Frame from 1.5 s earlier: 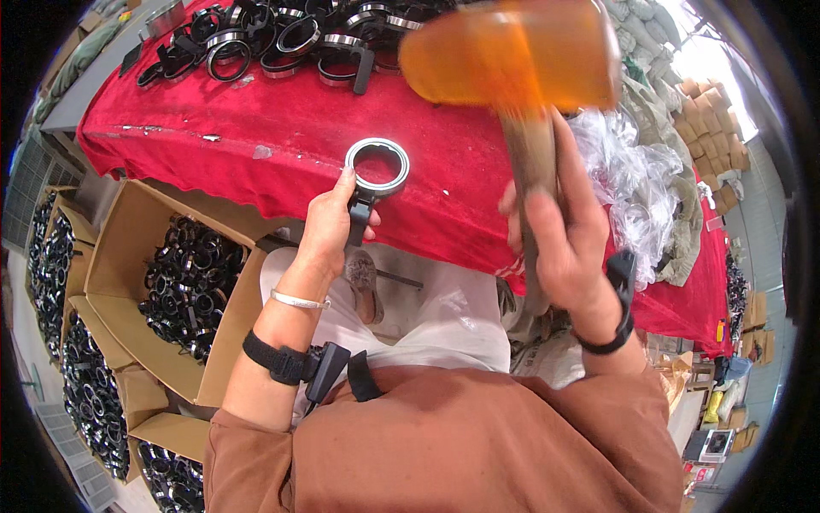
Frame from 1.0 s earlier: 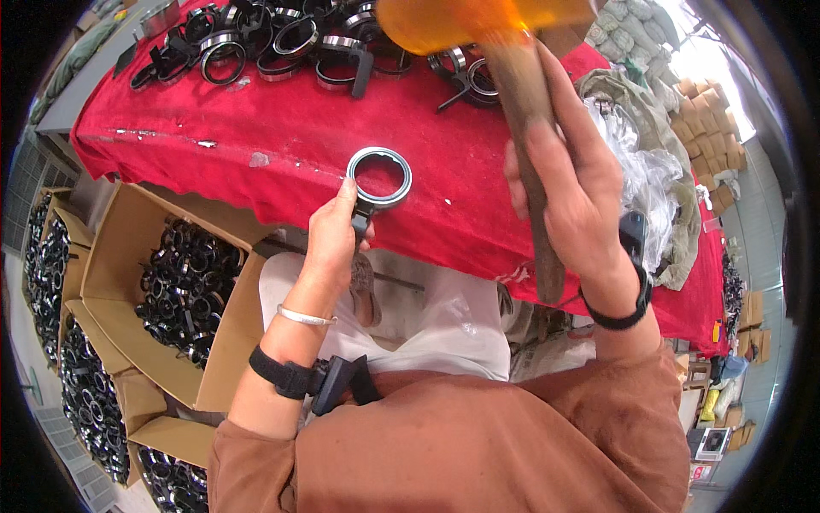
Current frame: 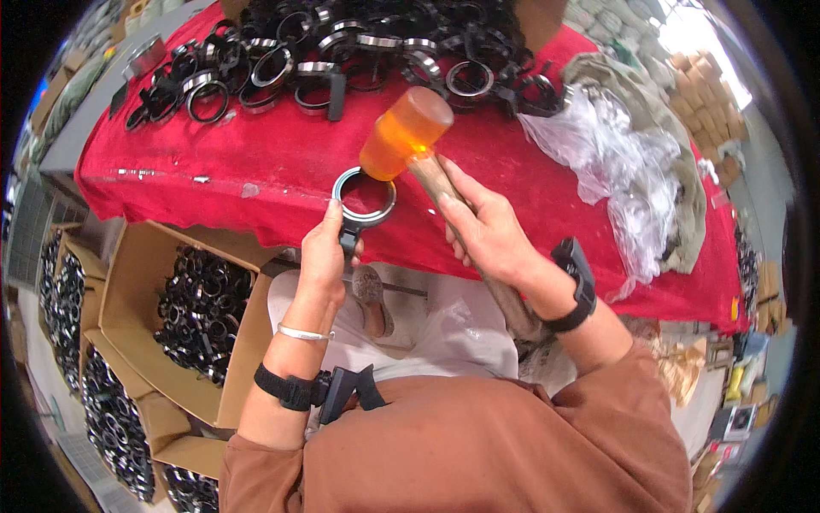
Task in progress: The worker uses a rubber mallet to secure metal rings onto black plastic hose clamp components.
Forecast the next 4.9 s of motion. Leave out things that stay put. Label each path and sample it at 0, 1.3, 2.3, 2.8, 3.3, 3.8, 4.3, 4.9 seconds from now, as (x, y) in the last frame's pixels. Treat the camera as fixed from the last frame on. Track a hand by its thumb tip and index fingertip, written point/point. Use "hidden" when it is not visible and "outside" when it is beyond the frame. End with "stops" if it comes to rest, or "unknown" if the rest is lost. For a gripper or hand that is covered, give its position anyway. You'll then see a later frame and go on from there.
orange rubber mallet with wooden handle: (429, 169) (534, 180) (459, 133) (403, 64) (392, 75) (350, 74) (353, 72) (367, 98)
black clamp with metal ring: (422, 65) (428, 76) (326, 191) (320, 195) (319, 197) (325, 198) stops
left hand: (332, 200)/(357, 226) (415, 129)/(404, 119) (312, 201)/(330, 225) (317, 207)/(332, 227) (316, 205)/(328, 229) (344, 209)/(343, 212) (344, 215)/(342, 212) (344, 218)/(341, 210)
right hand: (446, 201)/(445, 159) (547, 207)/(540, 179) (469, 218)/(477, 151) (419, 160)/(412, 81) (402, 143)/(393, 91) (388, 113)/(374, 57) (375, 122)/(362, 82) (384, 130)/(379, 86)

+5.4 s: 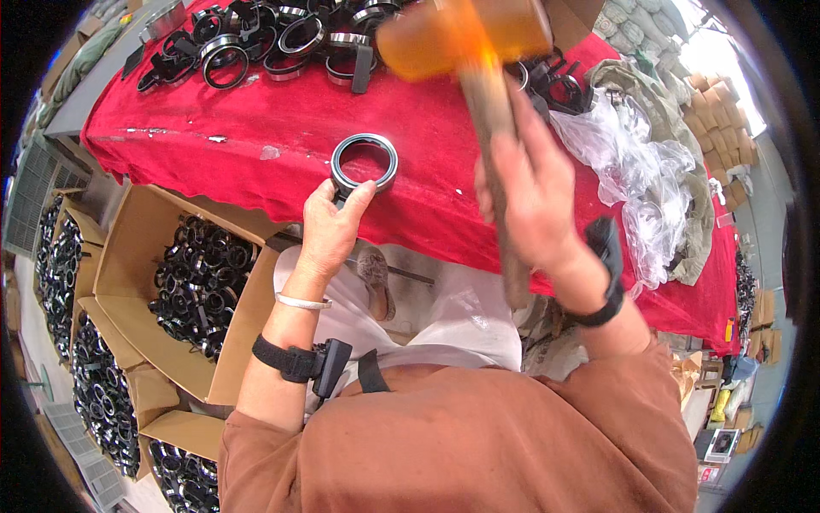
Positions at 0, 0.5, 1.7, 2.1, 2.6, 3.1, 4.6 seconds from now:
orange rubber mallet with wooden handle: (482, 87) (469, 181) (597, 131) (546, 151) (550, 152) (459, 180) (459, 136)
black clamp with metal ring: (518, 74) (518, 74) (518, 74) (501, 69) (419, 72) (376, 157) (381, 161)
left hand: (372, 185)/(370, 180) (372, 178)/(373, 177) (222, 147)/(230, 147) (493, 88)/(487, 105) (375, 107)/(372, 133) (361, 180)/(366, 206) (365, 174)/(368, 194)
right hand: (475, 145)/(478, 96) (493, 221)/(516, 162) (596, 148)/(601, 131) (562, 168)/(551, 147) (564, 178)/(555, 152) (479, 227)/(483, 174) (482, 175)/(479, 142)

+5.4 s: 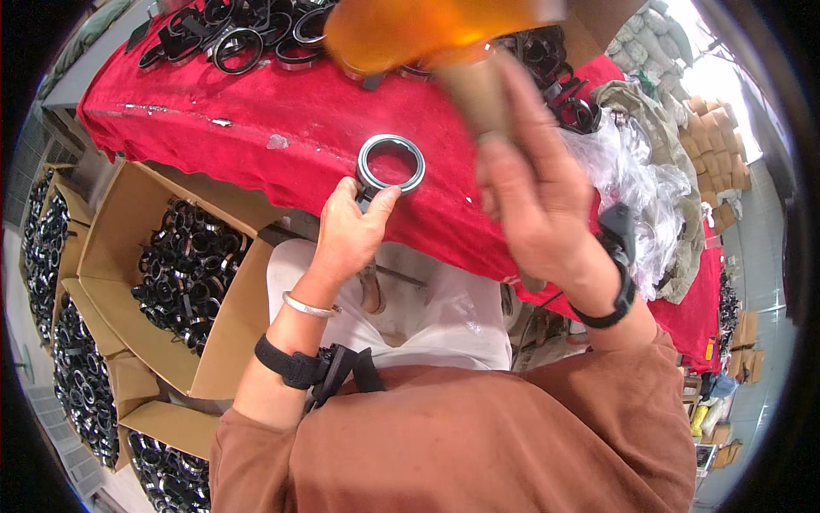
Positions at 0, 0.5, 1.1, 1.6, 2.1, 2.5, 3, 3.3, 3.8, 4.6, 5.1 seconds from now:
orange rubber mallet with wooden handle: (468, 77) (431, 130) (418, 116) (496, 190) (599, 178) (587, 145) (548, 147) (575, 123) (566, 125) (577, 119) (476, 181)
black clamp with metal ring: (391, 165) (391, 165) (389, 166) (386, 164) (212, 220) hidden hidden hidden hidden hidden hidden
black clamp with metal ring: (477, 52) (477, 52) (477, 52) (477, 52) (477, 52) (477, 52) (477, 52) (472, 57) (474, 52) (403, 145) (416, 173)
left hand: (394, 189)/(376, 192) (395, 188)/(379, 190) (393, 190)/(379, 195) (385, 188)/(376, 187) (196, 146)/(175, 139) (476, 131)/(462, 85) (462, 56)/(453, 38) (439, 60)/(438, 37) (461, 32)/(458, 22) (363, 132)/(385, 97) (391, 211)/(400, 176)
right hand: (476, 165)/(475, 92) (466, 146)/(468, 101) (445, 153)/(438, 101) (504, 230)/(517, 177) (596, 208)/(602, 178) (587, 166)/(589, 147) (561, 160)/(551, 142) (580, 132)/(577, 122) (569, 133)/(565, 123) (582, 141)/(577, 121) (488, 228)/(493, 179)

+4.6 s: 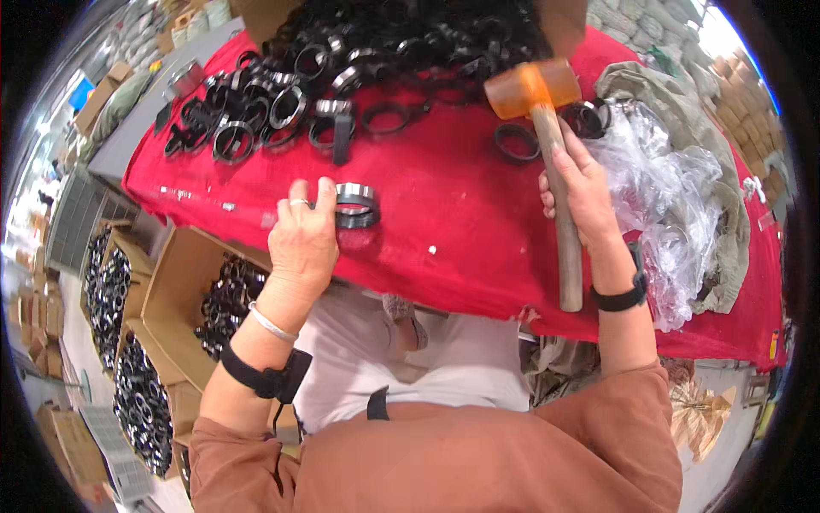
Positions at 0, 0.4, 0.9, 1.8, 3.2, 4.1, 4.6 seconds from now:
orange rubber mallet with wooden handle: (545, 124) (423, 228) (455, 210) (384, 190) (352, 198) (412, 186) (460, 270)
black clamp with metal ring: (354, 206) (371, 229) (383, 224) (392, 230) (386, 233) (384, 228) (383, 225)
left hand: (320, 202)/(328, 169) (357, 265)/(352, 236) (363, 235)/(383, 260) (368, 237)/(385, 253) (381, 245)/(386, 251) (346, 228)/(375, 249) (348, 224)/(376, 249)
right hand: (552, 149)/(551, 125) (440, 273)/(444, 221) (471, 276)/(482, 207) (416, 227)/(404, 180) (390, 236)/(377, 189) (426, 208)/(428, 165) (466, 313)/(478, 261)

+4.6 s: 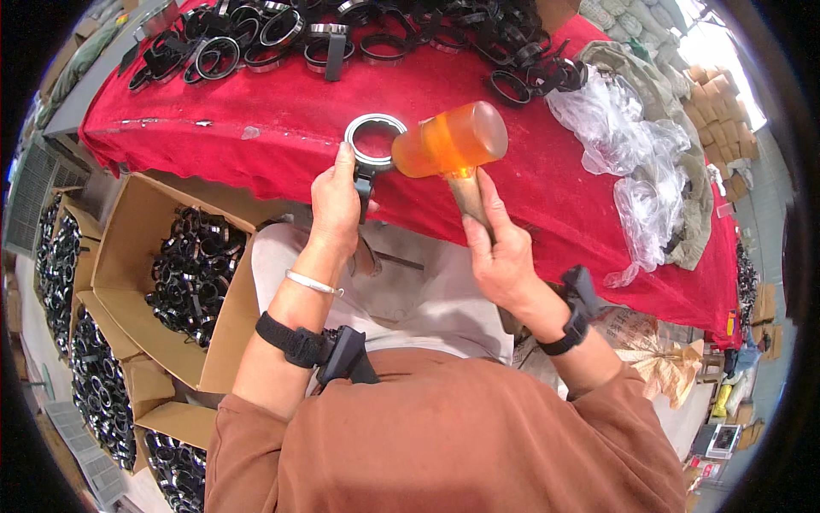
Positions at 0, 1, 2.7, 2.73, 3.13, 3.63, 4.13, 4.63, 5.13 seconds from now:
orange rubber mallet with wooden handle: (463, 182) (384, 101) (457, 181) (456, 182) (544, 151) (539, 138) (538, 135) (487, 130) (465, 113)
black clamp with metal ring: hidden hidden hidden hidden hidden hidden (392, 101) (368, 133) (337, 142)
left hand: (340, 137)/(366, 167) (380, 168)/(370, 170) (333, 153)/(359, 177) (327, 156)/(352, 180) (144, 192)/(140, 193) (432, 39)/(418, 12) (338, 137)/(336, 136) (351, 155)/(352, 188) (320, 161)/(330, 169)
right hand: (468, 227)/(482, 173) (404, 128)/(402, 98) (470, 227)/(476, 178) (473, 228)/(478, 181) (546, 189)/(556, 149) (548, 166)/(548, 142) (545, 166)/(547, 136) (501, 169)/(508, 126) (484, 153)/(488, 124)

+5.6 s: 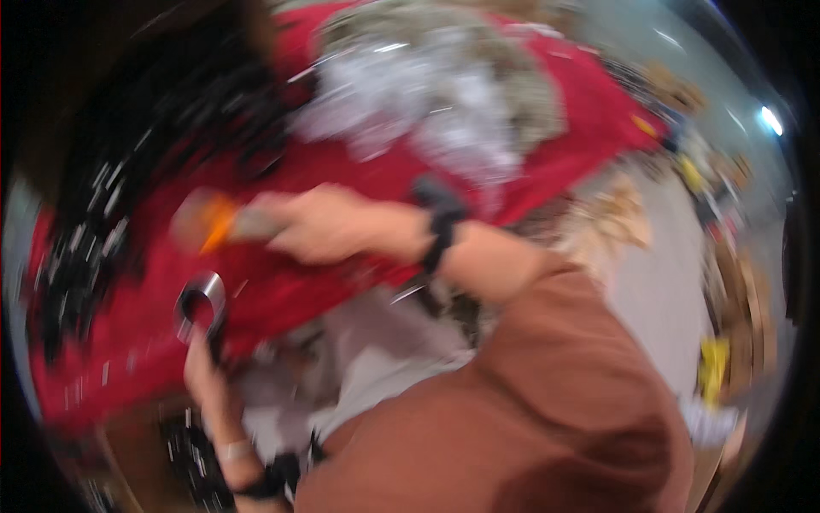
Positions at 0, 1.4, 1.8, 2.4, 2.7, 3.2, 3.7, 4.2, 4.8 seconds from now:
orange rubber mallet with wooden handle: (243, 223) (192, 276) (139, 256) (184, 210) (264, 298) (172, 251) (117, 227) (182, 268) (248, 287)
left hand: (195, 331)/(207, 321) (202, 328)/(218, 344) (200, 331)/(216, 342) (183, 323)/(222, 333) (182, 319)/(218, 331) (220, 314)/(233, 328) (219, 321)/(228, 323) (220, 321)/(229, 330) (182, 324)/(220, 330)
right hand: (279, 244)/(261, 211) (226, 284)/(190, 251) (180, 271)/(152, 235) (239, 276)/(202, 202) (315, 327)/(276, 284) (207, 264)/(184, 225) (156, 255)/(134, 220) (205, 263)/(181, 222) (287, 298)/(258, 246)

